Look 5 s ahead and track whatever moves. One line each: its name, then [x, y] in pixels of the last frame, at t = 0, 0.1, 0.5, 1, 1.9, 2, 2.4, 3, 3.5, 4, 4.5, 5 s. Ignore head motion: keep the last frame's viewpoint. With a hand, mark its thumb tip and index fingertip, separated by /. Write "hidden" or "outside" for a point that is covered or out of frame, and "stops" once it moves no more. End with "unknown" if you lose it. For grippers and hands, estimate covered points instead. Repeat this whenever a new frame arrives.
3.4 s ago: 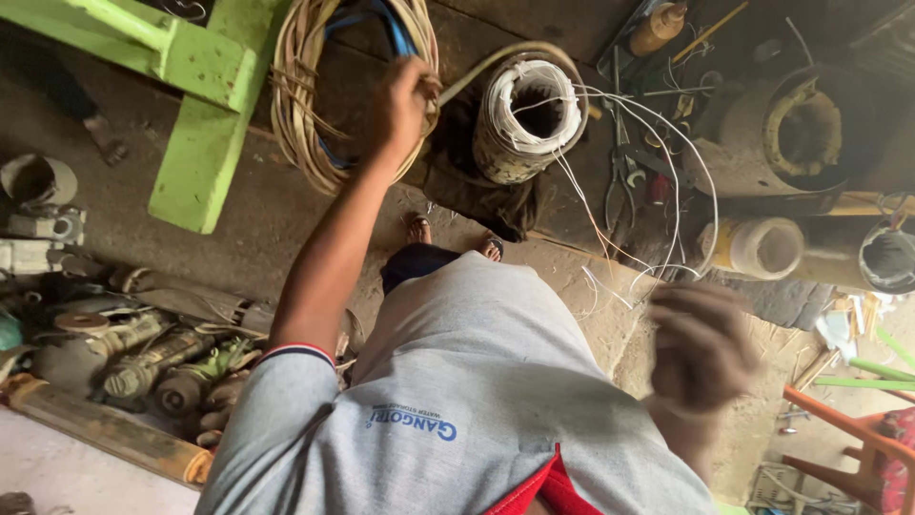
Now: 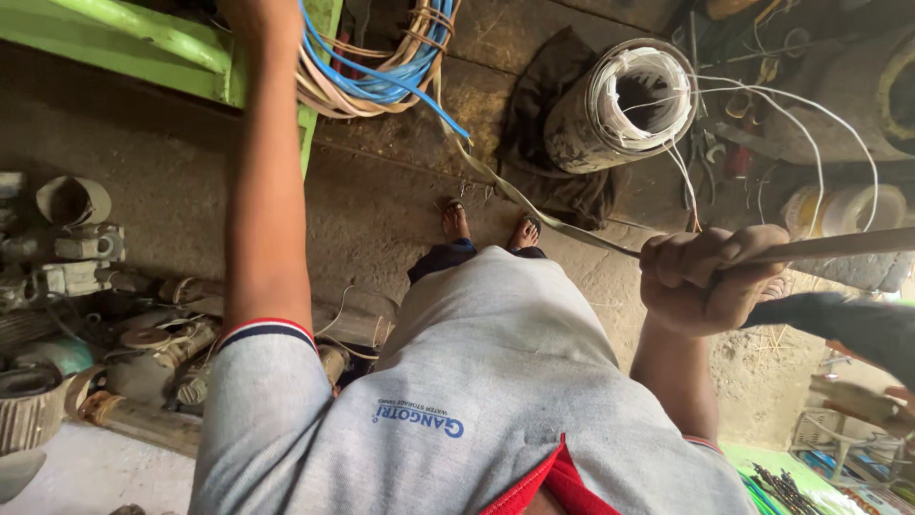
coil of beige and blue cables: hidden [369, 35] [369, 35] [369, 35] outside outside [353, 82] stops
flat beige cable: [615, 248] [613, 250] [635, 246] [669, 264] [686, 346] [704, 341] [569, 246] [416, 157] [542, 234] [556, 268] [580, 301] [505, 287]
dark metal pliers: hidden hidden hidden hidden hidden hidden hidden hidden hidden [897, 163] [722, 321] [570, 297]
right hand: [779, 274]/[737, 256] [779, 278]/[731, 257] [812, 282]/[761, 253] [878, 305]/[825, 276] [832, 436]/[778, 407] [842, 429]/[811, 411] [644, 237]/[626, 225] [863, 204]/[835, 207] [671, 180]/[686, 164] [896, 197]/[874, 174] [763, 356]/[701, 318] [578, 324]/[567, 304]

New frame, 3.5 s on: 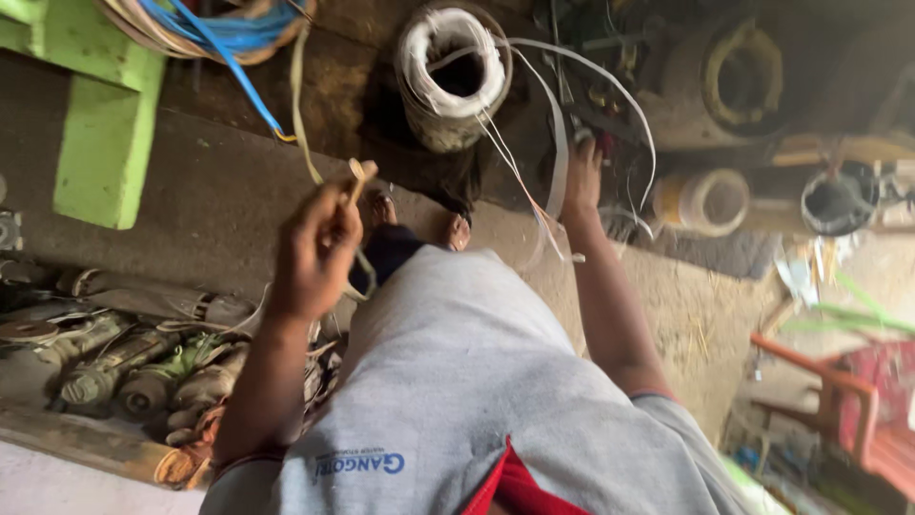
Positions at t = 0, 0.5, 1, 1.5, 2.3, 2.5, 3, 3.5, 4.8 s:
flat beige cable: [350, 193] [364, 230] [376, 262] [287, 245] [271, 216] [274, 218] [271, 206] [280, 206] [256, 128]
dark metal pliers: hidden [713, 132] [515, 280] [383, 262] [332, 249] [333, 247] [345, 236] [353, 233] [423, 197]
left hand: [360, 201]/[370, 178] [377, 230]/[370, 209] [385, 264]/[398, 247] [287, 253]/[313, 226] [289, 220]/[278, 196] [288, 215]/[275, 194] [288, 215]/[274, 187] [284, 217]/[281, 190] [274, 138]/[276, 140]
right hand: [561, 164]/[573, 147] [711, 166]/[699, 145] [540, 313]/[505, 279] [386, 289]/[385, 271] [327, 279]/[336, 248] [330, 275]/[338, 250] [334, 257]/[350, 233] [343, 239]/[361, 229] [422, 203]/[430, 185]

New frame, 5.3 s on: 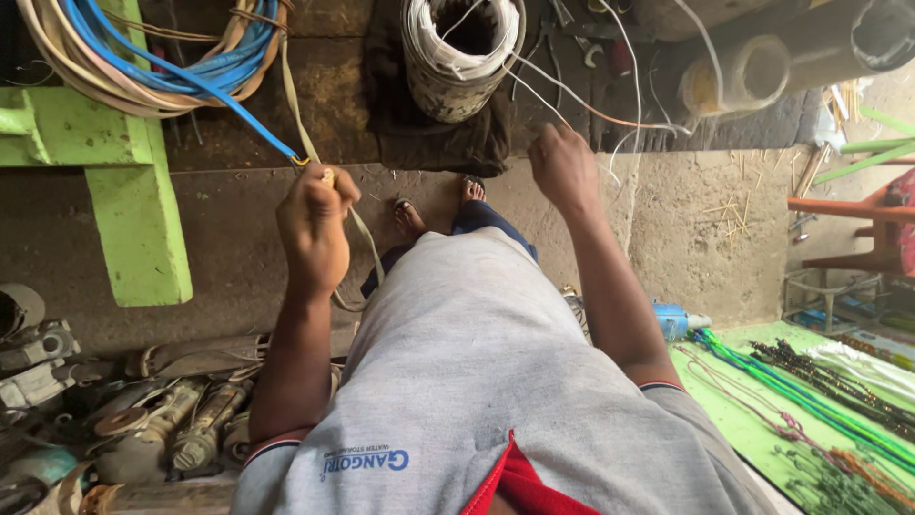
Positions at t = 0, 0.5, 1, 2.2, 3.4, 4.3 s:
flat beige cable: [326, 179] [377, 175] [342, 171] [356, 175] [357, 169] [347, 172]
red-handled tool: [620, 60] [603, 135] [586, 207] [319, 172] [321, 168] [360, 178]
left hand: [328, 190]/[350, 194] [382, 187]/[369, 171] [343, 178]/[339, 188] [356, 177]/[354, 188] [354, 177]/[351, 187] [342, 178]/[338, 183]
right hand: [532, 143]/[537, 131] [610, 75]/[627, 58] [581, 228]/[573, 214] [329, 160]/[320, 148] [342, 156]/[327, 142] [381, 166]/[372, 144]

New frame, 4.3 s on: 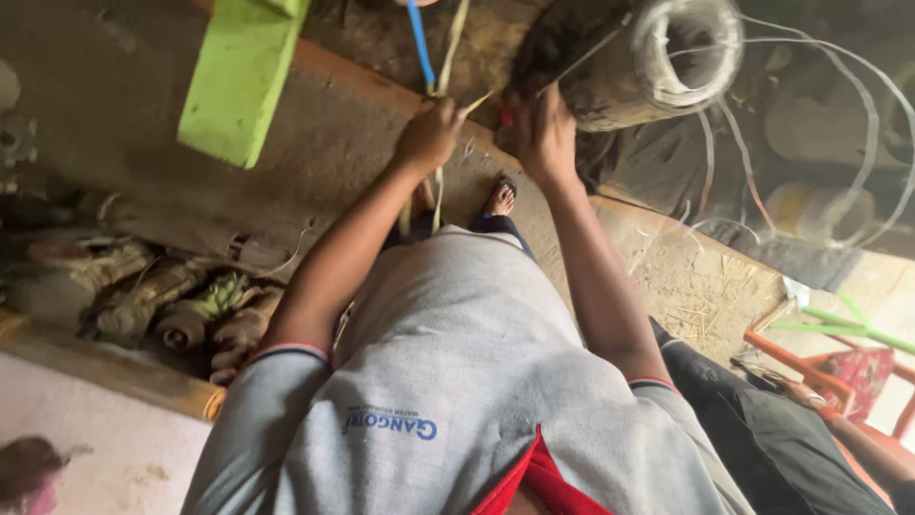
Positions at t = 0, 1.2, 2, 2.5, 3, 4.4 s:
flat beige cable: [472, 106] [574, 201] [582, 162] [598, 190] [572, 168] [552, 149]
red-handled tool: [510, 113] hidden [675, 131] stops
left hand: [466, 109]/[455, 112] [578, 203]/[568, 200] [583, 156]/[562, 189] [602, 180]/[575, 192] [575, 161]/[565, 173] [550, 131]/[538, 152]
right hand: [526, 113]/[533, 88] [635, 138]/[648, 114] [615, 200]/[604, 189] [609, 197]/[604, 187] [583, 173]/[571, 155] [555, 149]/[567, 164]

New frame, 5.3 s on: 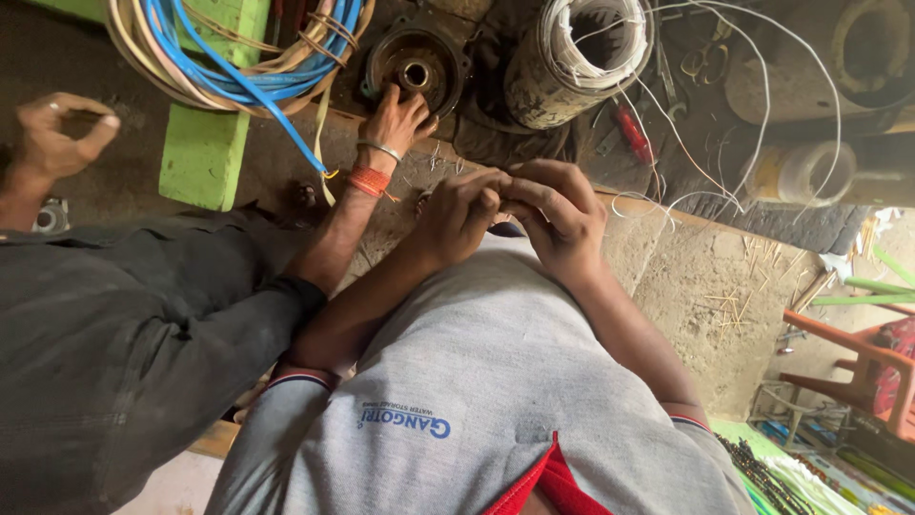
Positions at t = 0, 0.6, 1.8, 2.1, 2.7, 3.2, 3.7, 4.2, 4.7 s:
flat beige cable: [503, 197] [501, 154] [471, 62] [469, 60] [510, 51] [509, 126] [479, 104] [480, 90] [580, 169]
round metal motor end cover: [415, 72] [415, 72] [415, 72] [472, 102] [468, 91] [479, 90] [427, 90] [397, 105] [438, 90]
left hand: [491, 194]/[506, 189] [503, 156]/[510, 147] [438, 29]/[449, 14] [440, 22]/[437, 8] [458, 157]/[455, 125] [465, 112]/[447, 74] [469, 107]/[444, 71] [470, 100]/[443, 64] [469, 93]/[446, 60]
right hand: [507, 202]/[517, 180] [482, 173]/[467, 158] [483, 127]/[469, 94] [485, 117]/[468, 80] [514, 94]/[523, 53] [517, 159]/[511, 114] [478, 120]/[468, 93] [487, 96]/[483, 71] [595, 136]/[596, 125]

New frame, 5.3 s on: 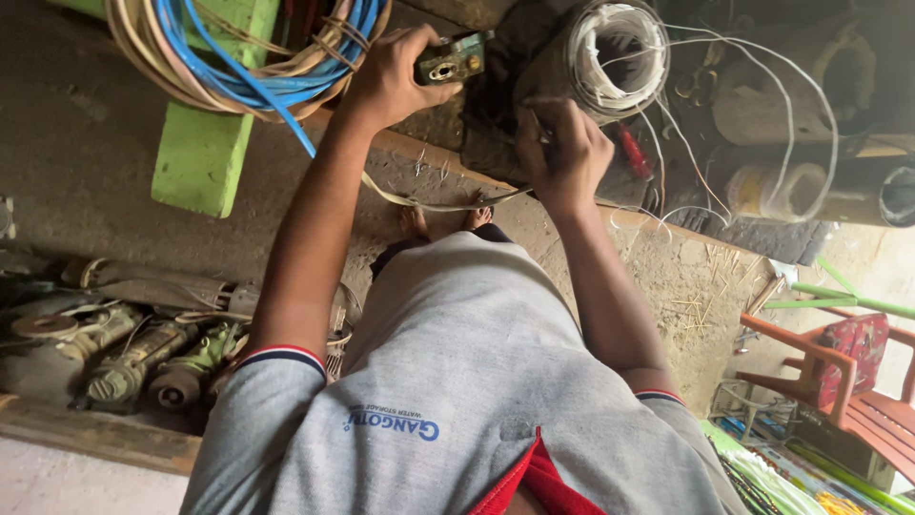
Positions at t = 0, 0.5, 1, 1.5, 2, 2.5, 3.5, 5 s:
flat beige cable: [543, 132] [468, 81] [455, 74] [497, 178] [504, 168] [495, 177] [495, 196] [569, 192]
round metal motor end cover: [450, 60] [453, 59] [445, 57] [445, 42] [439, 50] [428, 36] [439, 65] [439, 65]
left hand: [455, 86]/[434, 47] [452, 90]/[431, 44] [451, 88]/[428, 43] [449, 76]/[427, 34] [449, 82]/[426, 39] [444, 71]/[430, 17] [441, 145]/[436, 113] [575, 191]/[578, 186]
right hand: [527, 114]/[536, 110] [469, 84]/[464, 68] [465, 73]/[448, 65] [456, 64]/[443, 48] [452, 70]/[458, 67] [441, 59]/[441, 55] [511, 175]/[504, 182] [571, 200]/[557, 203]

